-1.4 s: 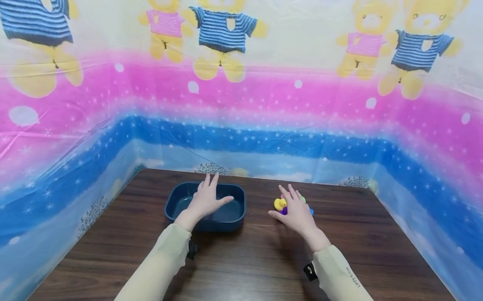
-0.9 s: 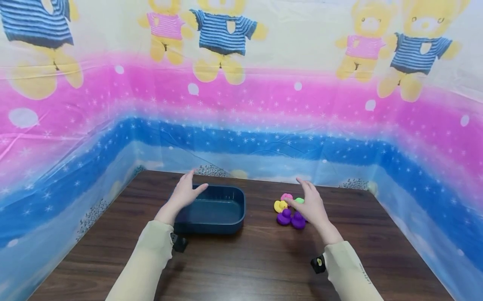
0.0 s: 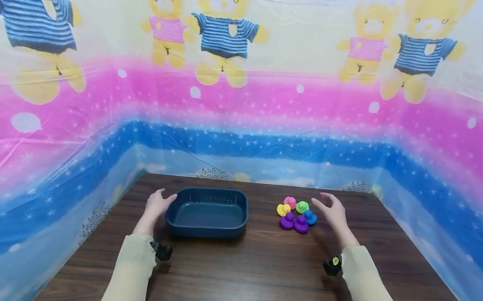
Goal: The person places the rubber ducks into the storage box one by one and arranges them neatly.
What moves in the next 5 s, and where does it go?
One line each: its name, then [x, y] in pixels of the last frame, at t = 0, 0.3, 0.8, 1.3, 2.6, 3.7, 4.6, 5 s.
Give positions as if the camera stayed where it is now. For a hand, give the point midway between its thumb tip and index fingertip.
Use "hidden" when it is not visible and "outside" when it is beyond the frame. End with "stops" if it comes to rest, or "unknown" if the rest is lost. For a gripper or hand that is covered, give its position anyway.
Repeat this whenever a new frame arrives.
dark blue storage box: [207, 212] [207, 212] [207, 212] [210, 213] [222, 217] stops
blue rubber duck: [310, 217] [310, 217] [310, 217] [310, 217] [310, 216] [317, 212] [297, 224] [296, 235]
left hand: [169, 190] [171, 194] [173, 198] [175, 199] [187, 202] stops
right hand: [309, 193] [311, 199] [308, 206] [307, 207] [300, 212] [307, 206] [290, 219] [287, 229]

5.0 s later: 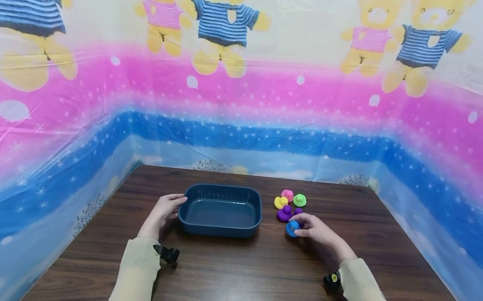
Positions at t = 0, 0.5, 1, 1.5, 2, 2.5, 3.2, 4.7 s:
blue rubber duck: [293, 228] [291, 233] [291, 234] [291, 234] [291, 232] [292, 233] [291, 223] [214, 186]
right hand: [284, 222] [283, 226] [287, 220] [293, 217] [284, 225] [284, 229] [283, 218] [209, 182]

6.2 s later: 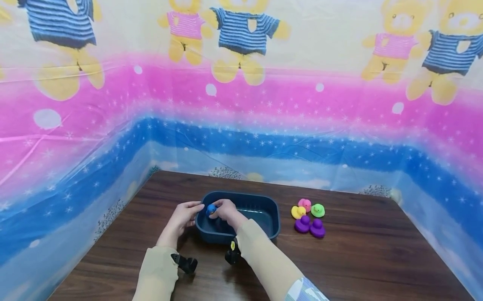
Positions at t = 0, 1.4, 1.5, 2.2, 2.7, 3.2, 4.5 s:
purple rubber duck: [318, 228] [318, 228] [318, 228] [318, 228] [318, 229] [317, 228] [323, 216]
right hand: [208, 208] [291, 185] [299, 189] [312, 210] [311, 216] [310, 219] [315, 210]

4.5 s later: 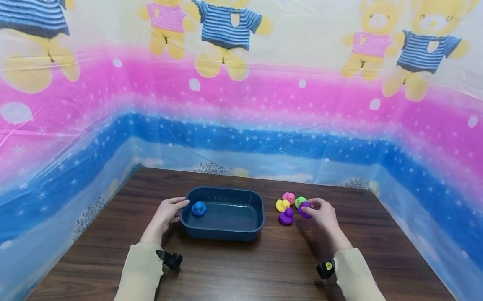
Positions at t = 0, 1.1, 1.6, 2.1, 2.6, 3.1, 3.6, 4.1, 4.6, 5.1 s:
purple rubber duck: [305, 209] [296, 224] [296, 227] [297, 228] [297, 228] [297, 228] [297, 229] [297, 227] [297, 227] [300, 222]
right hand: [298, 203] [288, 218] [289, 223] [289, 223] [298, 204] [294, 212] [289, 219] [289, 224] [288, 223] [292, 219]

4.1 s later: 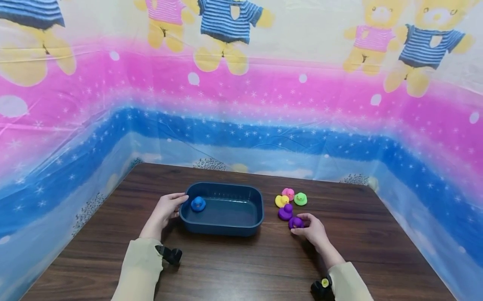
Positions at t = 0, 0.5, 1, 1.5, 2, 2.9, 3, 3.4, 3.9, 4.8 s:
purple rubber duck: [296, 223] [296, 223] [299, 218] [303, 208] [295, 192] [239, 178] [232, 180] [223, 187] [218, 192] [213, 202]
right hand: [288, 220] [287, 219] [291, 215] [294, 205] [285, 188] [233, 177] [226, 178] [217, 185] [212, 191] [206, 201]

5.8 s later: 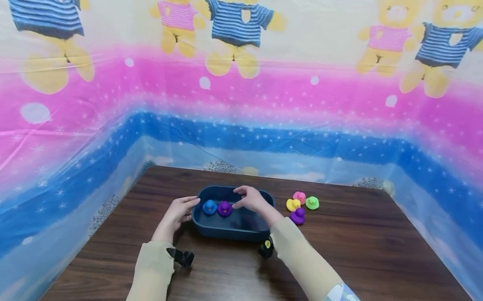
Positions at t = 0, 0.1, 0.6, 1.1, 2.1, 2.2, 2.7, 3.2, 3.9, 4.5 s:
purple rubber duck: [297, 217] [297, 217] [297, 217] [297, 217] [297, 217] [297, 217] [297, 216] [300, 212] [307, 204] [308, 210]
right hand: [229, 196] [235, 192] [266, 182] [290, 193] [291, 208] [291, 209] [292, 209] [295, 205] [303, 200] [302, 205]

